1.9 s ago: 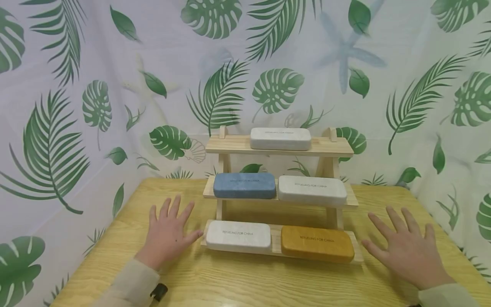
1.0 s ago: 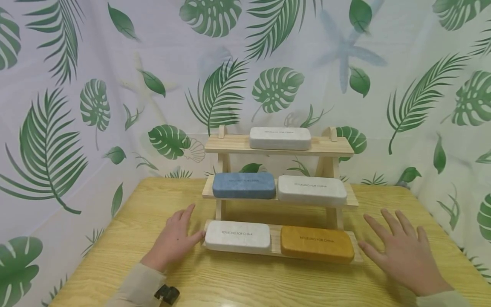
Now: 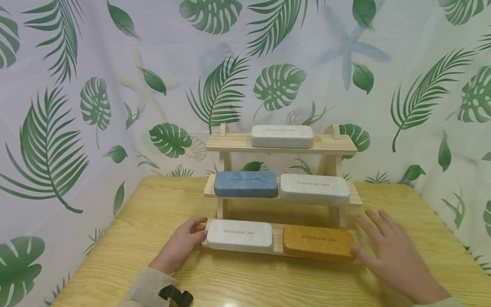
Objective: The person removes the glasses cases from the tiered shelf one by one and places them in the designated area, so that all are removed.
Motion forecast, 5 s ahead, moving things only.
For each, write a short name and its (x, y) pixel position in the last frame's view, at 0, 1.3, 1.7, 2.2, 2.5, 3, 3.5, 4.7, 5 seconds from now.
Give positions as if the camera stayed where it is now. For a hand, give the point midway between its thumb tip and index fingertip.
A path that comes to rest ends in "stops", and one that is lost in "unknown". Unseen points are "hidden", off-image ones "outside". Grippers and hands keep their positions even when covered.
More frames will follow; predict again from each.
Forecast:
orange glasses case: (319, 241) (319, 241) (319, 243) (320, 246) (321, 251) (329, 258) (335, 260) (374, 240) (379, 237)
right hand: (349, 223) (316, 233) (315, 236) (315, 239) (317, 241) (324, 249) (329, 249) (364, 234) (371, 230)

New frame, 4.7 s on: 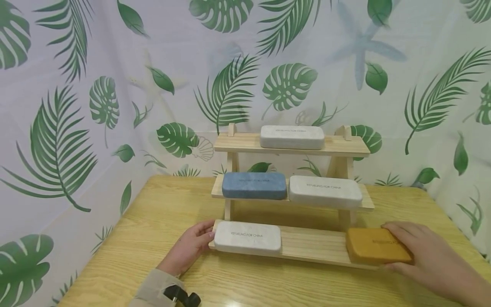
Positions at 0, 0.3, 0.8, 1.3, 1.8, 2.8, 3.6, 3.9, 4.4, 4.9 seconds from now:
orange glasses case: (386, 246) (391, 242) (397, 231) (399, 222) (395, 215) (386, 198) (386, 201) (386, 203) (385, 203) (389, 205)
right hand: (376, 239) (383, 235) (392, 226) (393, 217) (388, 208) (387, 196) (382, 198) (381, 198) (385, 198) (390, 195)

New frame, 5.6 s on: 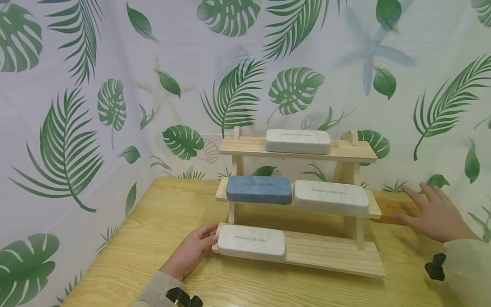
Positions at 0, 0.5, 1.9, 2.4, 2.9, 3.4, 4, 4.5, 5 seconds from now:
right hand: (393, 195) (393, 195) (381, 205) (378, 213) (364, 224) (330, 241) (293, 249) (279, 247) (269, 242)

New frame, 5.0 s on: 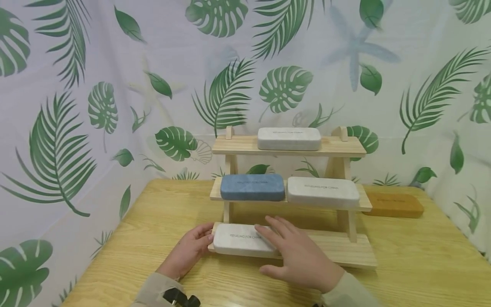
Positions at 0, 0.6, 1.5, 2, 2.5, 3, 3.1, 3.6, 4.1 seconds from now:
right hand: (263, 238) (254, 237) (248, 232) (247, 234) stops

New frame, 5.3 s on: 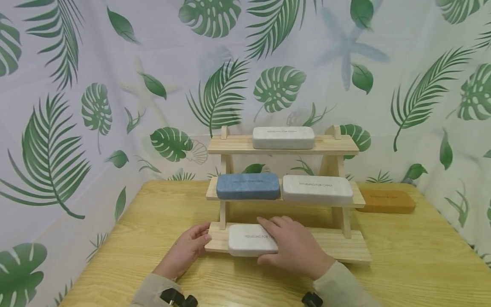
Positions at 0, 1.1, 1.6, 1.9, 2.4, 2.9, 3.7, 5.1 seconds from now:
white glasses case: (262, 240) (285, 239) (293, 239) (300, 240) (317, 240) (339, 241) (370, 244) (402, 221)
right hand: (264, 232) (283, 231) (291, 230) (296, 232) (312, 233) (331, 233) (361, 235) (394, 215)

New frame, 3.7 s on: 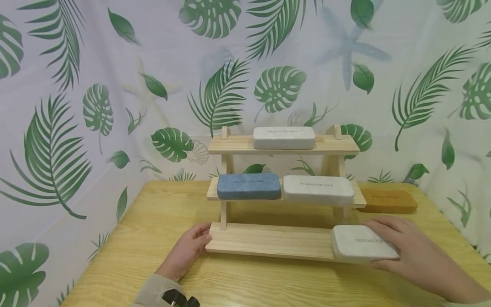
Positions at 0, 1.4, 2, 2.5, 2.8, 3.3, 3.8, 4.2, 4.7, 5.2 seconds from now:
white glasses case: (371, 244) (403, 221) (396, 218) (393, 217) stops
right hand: (362, 235) (396, 215) (386, 212) (384, 213) (384, 213) (383, 212) (382, 213) (382, 211) (381, 206) (380, 201)

